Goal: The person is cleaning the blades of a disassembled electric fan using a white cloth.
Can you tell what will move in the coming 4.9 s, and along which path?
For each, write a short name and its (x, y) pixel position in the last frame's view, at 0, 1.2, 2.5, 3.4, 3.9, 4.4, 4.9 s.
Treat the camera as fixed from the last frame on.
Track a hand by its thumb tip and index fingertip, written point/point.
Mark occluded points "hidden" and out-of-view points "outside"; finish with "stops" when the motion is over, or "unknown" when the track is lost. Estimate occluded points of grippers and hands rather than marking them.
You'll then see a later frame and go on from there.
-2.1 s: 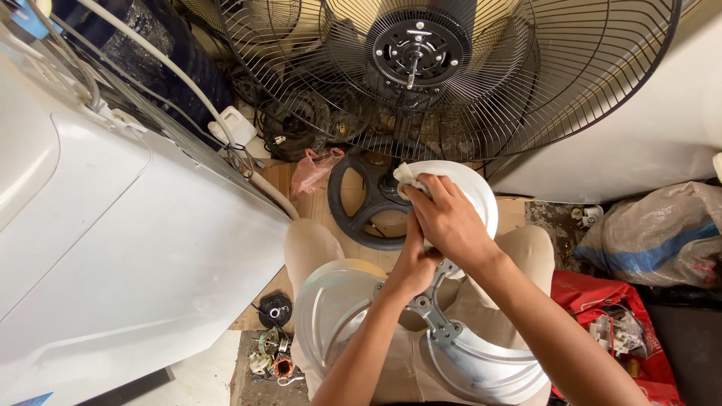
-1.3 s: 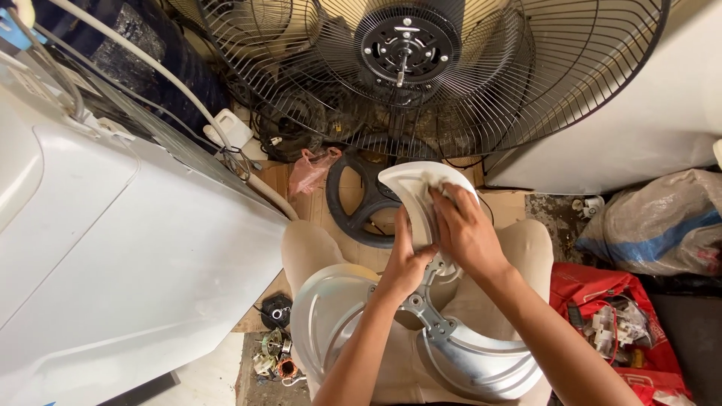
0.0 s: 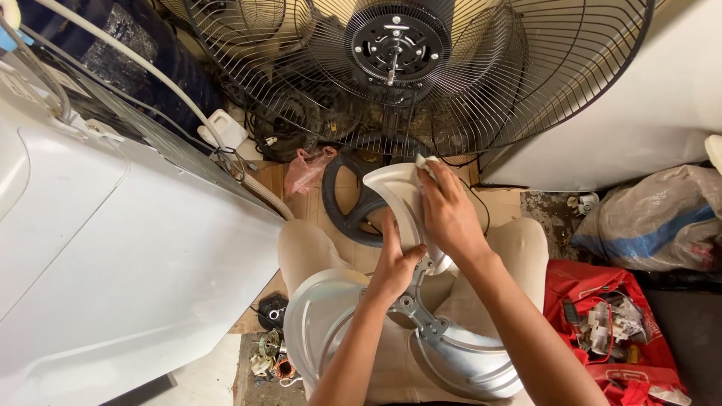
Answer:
silver three-blade fan propeller: (406, 301) (397, 301) (402, 275) (404, 279) (409, 283) stops
white cleaning cloth: (426, 169) (390, 216) (434, 209) (428, 214) (426, 187) (420, 173) (420, 178)
left hand: (421, 247)/(395, 199) (400, 249)/(378, 200) (423, 224)/(410, 168) (389, 193)/(401, 175) (393, 190)/(405, 171) (388, 187)/(400, 168) (382, 195)/(401, 171)
right hand: (424, 189)/(418, 172) (414, 238)/(389, 210) (430, 228)/(422, 213) (423, 229)/(417, 216) (422, 208)/(416, 195) (418, 195)/(408, 183) (424, 198)/(411, 188)

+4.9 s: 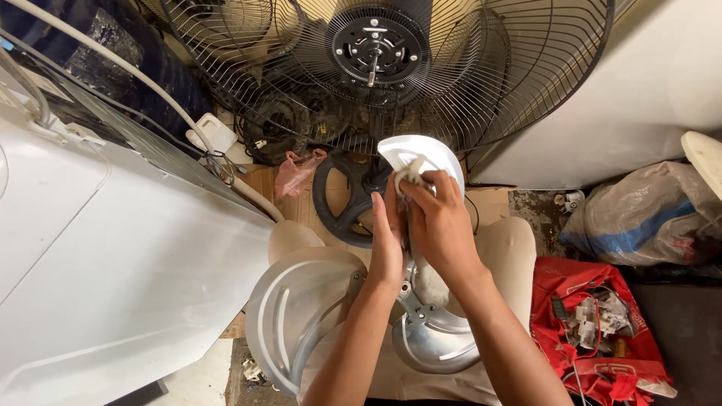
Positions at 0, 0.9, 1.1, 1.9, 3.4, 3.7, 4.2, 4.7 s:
silver three-blade fan propeller: (404, 288) (401, 288) (403, 285) (390, 289) (389, 296) (388, 295) (399, 293) (389, 292)
white cleaning cloth: (411, 178) (410, 180) (422, 205) (452, 174) (403, 138) (443, 163) (394, 132) (430, 151)
left hand: (373, 196)/(392, 172) (370, 190)/(393, 168) (375, 192)/(397, 166) (410, 203)/(390, 181) (410, 225)/(398, 195) (406, 226)/(391, 197) (423, 226)/(410, 195) (404, 223)/(388, 198)
right hand: (415, 199)/(402, 189) (413, 203)/(401, 187) (421, 225)/(411, 210) (439, 197)/(440, 181) (406, 163)/(397, 134) (436, 158)/(435, 159) (393, 145)/(388, 125) (422, 153)/(423, 154)

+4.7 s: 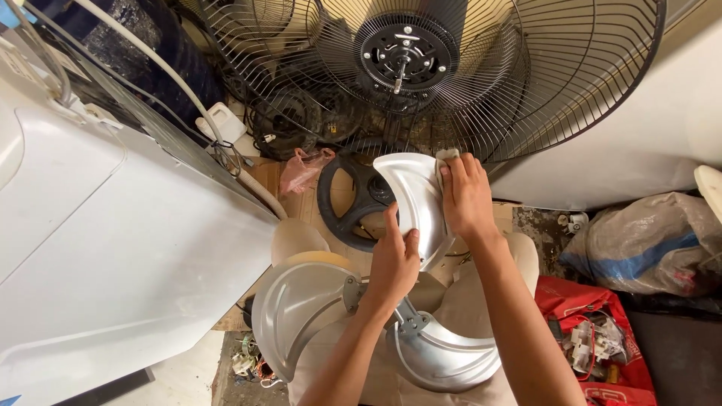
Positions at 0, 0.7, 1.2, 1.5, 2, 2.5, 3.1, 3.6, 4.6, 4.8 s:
white cleaning cloth: (447, 164) (453, 183) (424, 211) (431, 208) (439, 192) (432, 202) (425, 201) (428, 221) (396, 206) (410, 217)
left hand: (413, 233)/(400, 206) (411, 236)/(398, 210) (410, 236)/(398, 208) (408, 236)/(394, 208) (407, 239)/(392, 208) (401, 241)/(387, 209) (401, 242)/(387, 211) (402, 238)/(388, 210) (405, 243)/(401, 213) (407, 245)/(403, 213)
right hand: (439, 165)/(439, 166) (447, 190)/(449, 175) (434, 242)/(418, 216) (430, 227)/(423, 204) (435, 214)/(431, 192) (435, 234)/(428, 205) (427, 228)/(421, 198) (429, 247)/(424, 221) (409, 224)/(396, 208) (421, 240)/(409, 225)

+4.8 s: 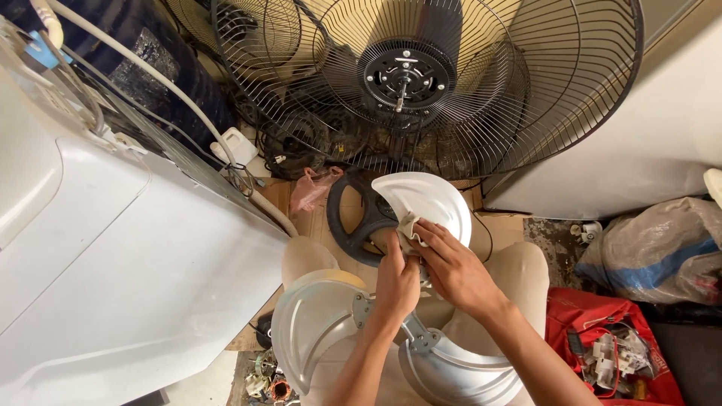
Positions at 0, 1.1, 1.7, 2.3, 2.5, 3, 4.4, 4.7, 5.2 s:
silver three-blade fan propeller: (402, 316) (401, 318) (407, 322) (400, 314) (388, 312) (381, 308) (392, 316) stops
white cleaning cloth: (410, 230) (381, 186) (421, 180) (414, 203) (402, 221) (392, 227) (426, 200) (406, 249) (416, 230)
left hand: (410, 258)/(404, 226) (411, 256)/(404, 227) (419, 254)/(413, 232) (408, 249)/(400, 226) (393, 249)/(386, 224) (383, 243)/(374, 219) (400, 249)/(387, 226) (390, 251)/(379, 229) (391, 251)/(379, 228)
right hand: (422, 251)/(409, 237) (398, 207)/(382, 191) (430, 206)/(416, 179) (428, 231)/(413, 207) (417, 246)/(398, 225) (408, 250)/(392, 229) (424, 236)/(420, 200) (407, 288)/(398, 248) (418, 260)/(409, 228)

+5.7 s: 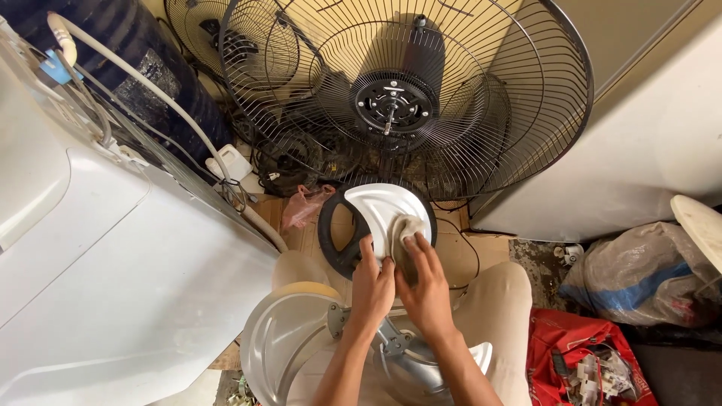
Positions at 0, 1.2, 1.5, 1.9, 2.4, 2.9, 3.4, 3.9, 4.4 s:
silver three-blade fan propeller: (377, 325) (378, 324) (379, 324) (381, 325) (381, 323) (376, 325) (380, 320) (389, 315) (395, 320)
white cleaning cloth: (405, 235) (416, 263) (433, 225) (432, 232) (414, 265) (414, 259) (418, 239) (413, 222) (416, 229)
left hand: (387, 261)/(377, 238) (385, 263)/(376, 238) (389, 262)/(380, 237) (392, 262)/(382, 239) (391, 263)/(379, 239) (387, 263)/(374, 240) (388, 266)/(385, 235) (387, 235)/(400, 220) (382, 237)/(398, 221)
right hand: (400, 264)/(404, 239) (415, 278)/(416, 267) (431, 242)/(432, 231) (426, 247)/(427, 239) (414, 280)/(415, 267) (406, 285)/(401, 262) (416, 257)/(407, 240) (414, 247)/(400, 226) (416, 254)/(405, 233)

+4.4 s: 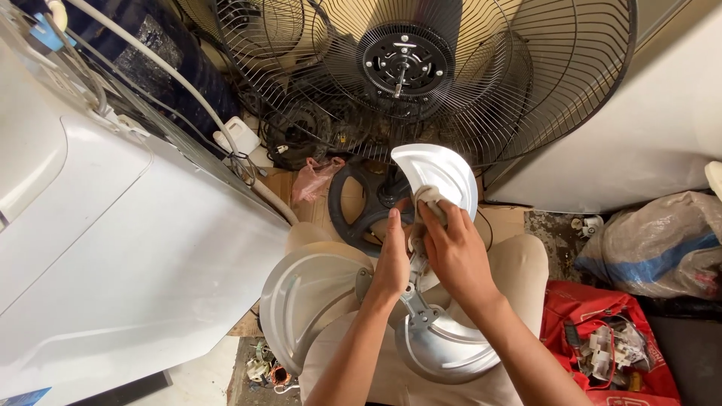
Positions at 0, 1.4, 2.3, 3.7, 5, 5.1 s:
white cleaning cloth: (428, 202) (436, 196) (427, 172) (442, 213) (445, 192) (426, 222)
left hand: (392, 210)/(409, 194) (414, 221)/(422, 206) (429, 251)/(427, 211) (420, 238)/(406, 205) (411, 237)/(405, 205) (408, 237)/(402, 204)
right hand: (428, 228)/(416, 206) (428, 221)/(423, 194) (427, 195)/(415, 176) (443, 227)/(438, 201) (437, 205)/(442, 194) (422, 232)/(428, 222)

